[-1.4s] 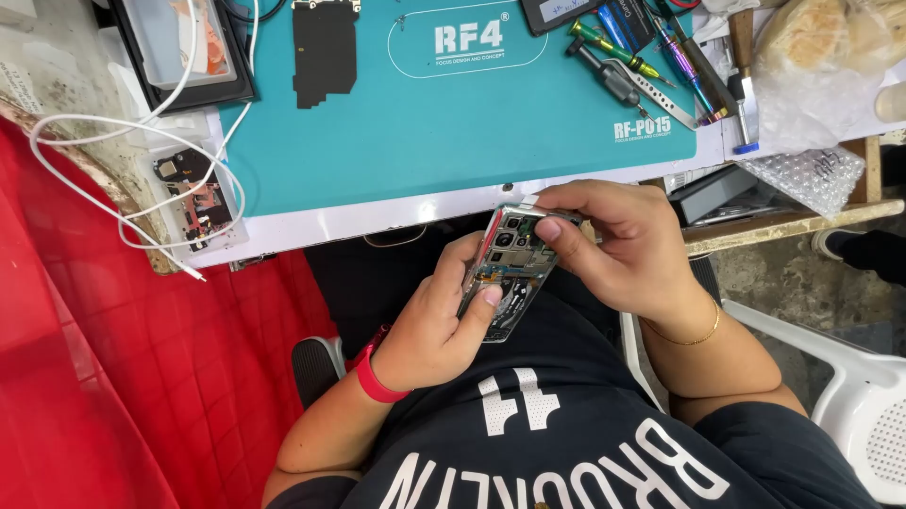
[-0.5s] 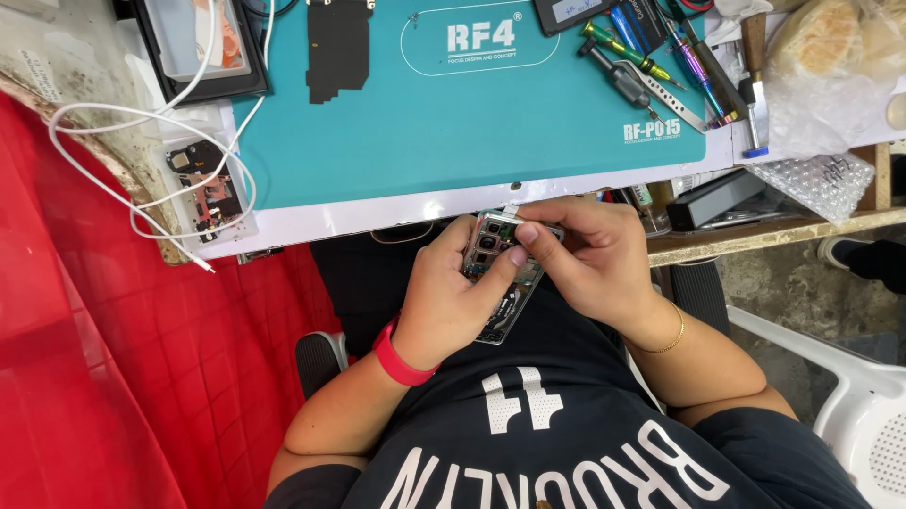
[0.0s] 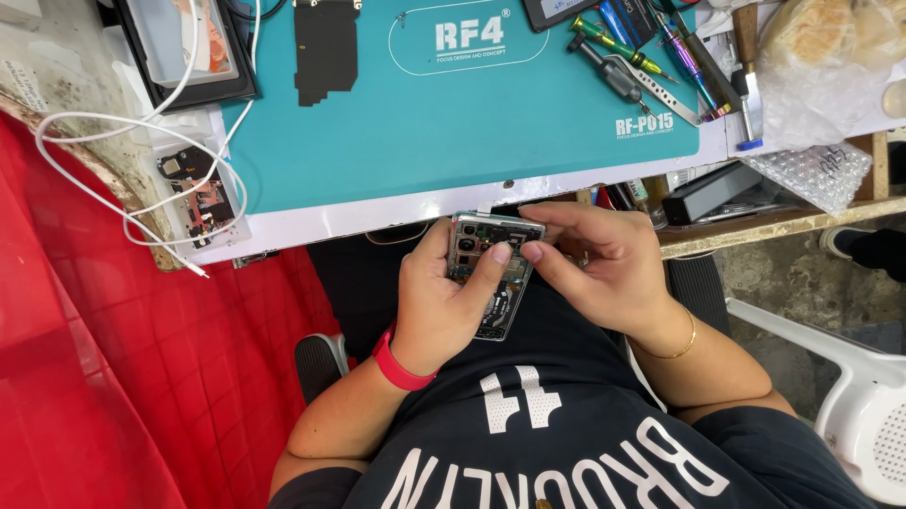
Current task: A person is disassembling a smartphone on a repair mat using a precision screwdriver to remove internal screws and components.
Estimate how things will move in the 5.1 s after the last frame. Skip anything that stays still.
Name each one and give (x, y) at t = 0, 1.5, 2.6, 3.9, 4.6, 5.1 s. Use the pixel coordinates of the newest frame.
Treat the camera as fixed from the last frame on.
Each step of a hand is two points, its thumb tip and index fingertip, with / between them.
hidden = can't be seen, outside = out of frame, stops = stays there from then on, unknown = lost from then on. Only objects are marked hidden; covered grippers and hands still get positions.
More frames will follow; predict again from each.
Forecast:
opened smartphone: (491, 274) (444, 121) stops
dark gray precision screwdriver: (610, 72) (610, 72) (610, 72) (596, 38) outside outside
left hand: (500, 240)/(490, 236) (464, 160)/(504, 130) (456, 159)/(492, 126) (506, 185)/(511, 135) (396, 120)/(386, 99) (394, 120)/(384, 100)
right hand: (532, 245)/(527, 213) (518, 127)/(543, 134) (539, 154)/(528, 154) (613, 95)/(601, 93) outside outside

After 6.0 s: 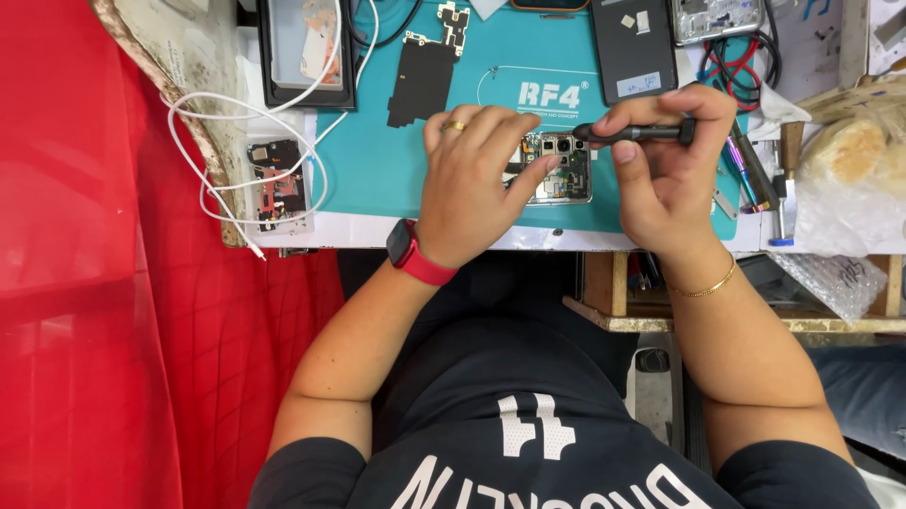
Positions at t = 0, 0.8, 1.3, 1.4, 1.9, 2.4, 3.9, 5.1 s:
dark gray precision screwdriver: (630, 131) (629, 132) (630, 130) (630, 132) (630, 137) (632, 132) (651, 127) (627, 136)
left hand: (557, 158)/(536, 127) (555, 152)/(551, 143) (550, 155)/(554, 146) (550, 153)/(554, 143) (549, 151)/(540, 146) (549, 151)/(542, 145) (553, 154)/(539, 149) (579, 210)/(547, 206)
right hand: (623, 142)/(665, 111) (623, 142)/(661, 108) (625, 144)/(660, 106) (626, 143)/(661, 107) (623, 147)/(661, 117) (624, 142)/(662, 110) (644, 137)/(685, 102) (629, 144)/(627, 101)

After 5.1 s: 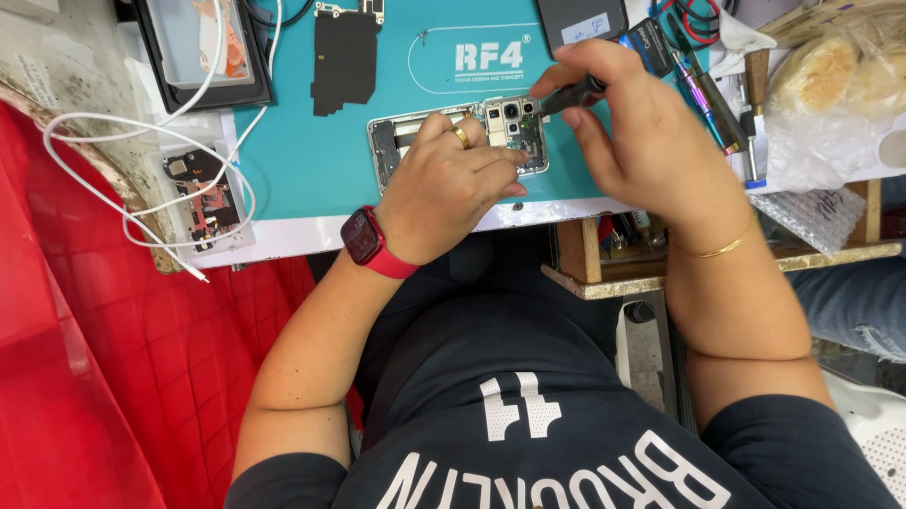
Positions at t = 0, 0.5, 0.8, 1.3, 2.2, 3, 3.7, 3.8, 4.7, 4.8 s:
dark gray precision screwdriver: (572, 96) (575, 73) (575, 77) (577, 80) (572, 89) (572, 120) (572, 117) (569, 118) (607, 105) (594, 111)
left hand: (533, 184)/(500, 184) (535, 182)/(499, 183) (534, 184)/(496, 185) (509, 144)/(472, 153) (487, 125)/(489, 117) (497, 135)/(486, 137) (500, 135)/(484, 134) (498, 133)/(485, 132) (493, 128)/(478, 129) (489, 125)/(475, 124)
right hand: (574, 106)/(563, 57) (566, 78)/(568, 55) (567, 78)/(564, 70) (557, 92)/(568, 56) (550, 100)/(551, 65) (566, 132)/(602, 103) (566, 130)/(605, 103) (562, 131)/(600, 104) (593, 117)/(634, 67) (579, 120)/(603, 70)

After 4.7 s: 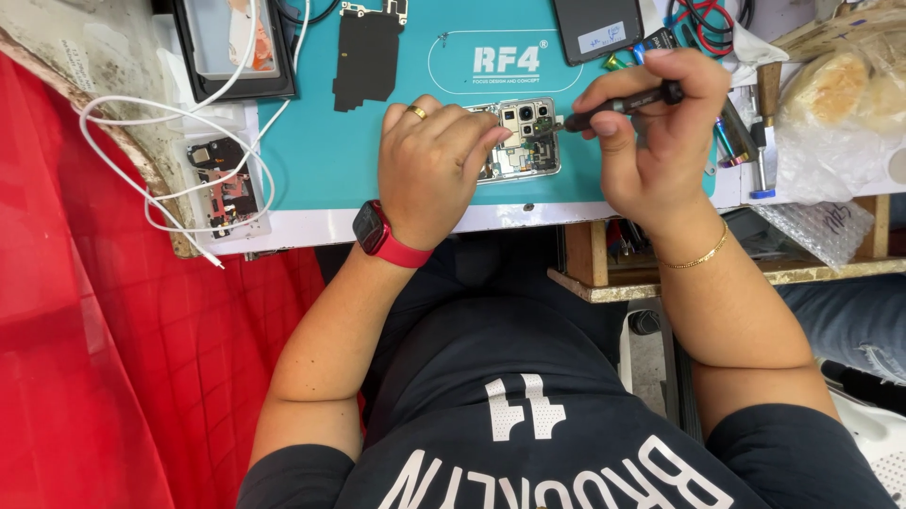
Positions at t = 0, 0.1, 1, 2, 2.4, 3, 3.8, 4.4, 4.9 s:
dark gray precision screwdriver: (620, 106) (607, 113) (581, 115) (579, 118) (572, 126) (592, 132) (637, 116) (607, 137) (595, 140)
left hand: (507, 128)/(493, 129) (504, 124)/(490, 124) (510, 127)/(487, 138) (508, 126)/(496, 129) (517, 136)/(494, 146) (521, 142)/(490, 153) (513, 163)/(527, 150) (520, 183)/(539, 168) (472, 136)/(493, 125)
right hand: (606, 118)/(648, 71) (592, 121)/(617, 74) (581, 120)/(584, 57) (552, 134)/(576, 99) (544, 145)/(568, 107) (578, 145)/(625, 120) (626, 125)/(671, 74) (594, 151)/(607, 105) (597, 140)/(588, 106)

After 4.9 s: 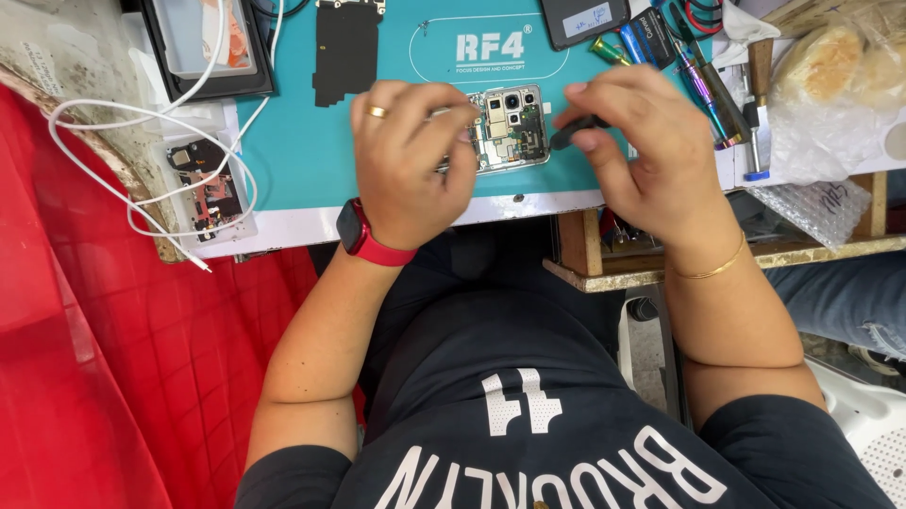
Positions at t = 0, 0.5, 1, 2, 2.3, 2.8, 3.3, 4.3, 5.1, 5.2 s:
dark gray precision screwdriver: (578, 129) (578, 127) (579, 130) (571, 138) (634, 95) (589, 129) stops
black charging coil cover plate: (345, 47) (345, 47) (345, 47) (332, 19) (333, 65) (332, 119) stops
left hand: (453, 129)/(474, 118) (421, 113)/(445, 102) (363, 89)/(384, 74) (310, 20)/outside (299, 55)/(298, 11) (421, 151)/(459, 104) (423, 141)/(473, 103) (422, 132)/(474, 95) (421, 128)/(463, 82) (429, 110)/(451, 77)
right hand: (579, 129)/(569, 94) (576, 144)/(564, 95) (576, 142)/(570, 110) (547, 146)/(569, 119) (612, 111)/(602, 78) (599, 129)/(576, 119) (592, 122)/(570, 122) (594, 119)/(572, 118) (600, 127)/(576, 122) (600, 128)/(575, 123)

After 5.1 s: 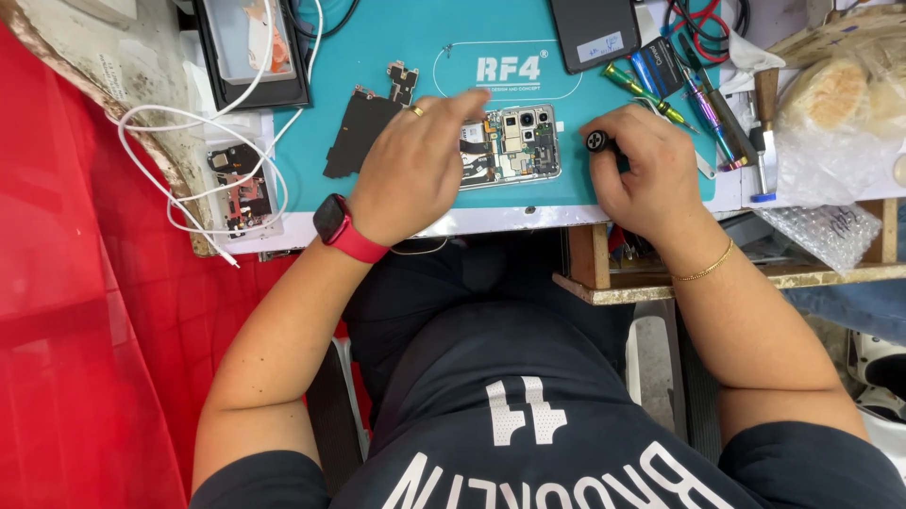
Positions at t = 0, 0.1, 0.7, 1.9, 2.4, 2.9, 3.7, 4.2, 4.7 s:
dark gray precision screwdriver: (600, 143) (600, 144) (601, 141) (604, 141) (618, 145) (627, 139) (603, 156) (599, 160) (556, 210)
black charging coil cover plate: (364, 127) (364, 127) (364, 127) (373, 122) (407, 166) (471, 150) stops
left hand: (442, 140)/(483, 99) (450, 124)/(472, 93) (483, 116)/(471, 121) (389, 144)/(328, 89) (422, 188)/(431, 209) (474, 141)/(464, 112) (482, 124)/(487, 117) (476, 126)/(481, 119) (481, 133)/(479, 114)
right hand: (610, 145)/(587, 139) (610, 146)/(587, 140) (611, 145)/(588, 139) (606, 136)/(586, 139) (611, 133)/(593, 138) (626, 139)/(607, 139) (607, 148)/(584, 146) (608, 155)/(581, 146) (571, 186)/(545, 190)

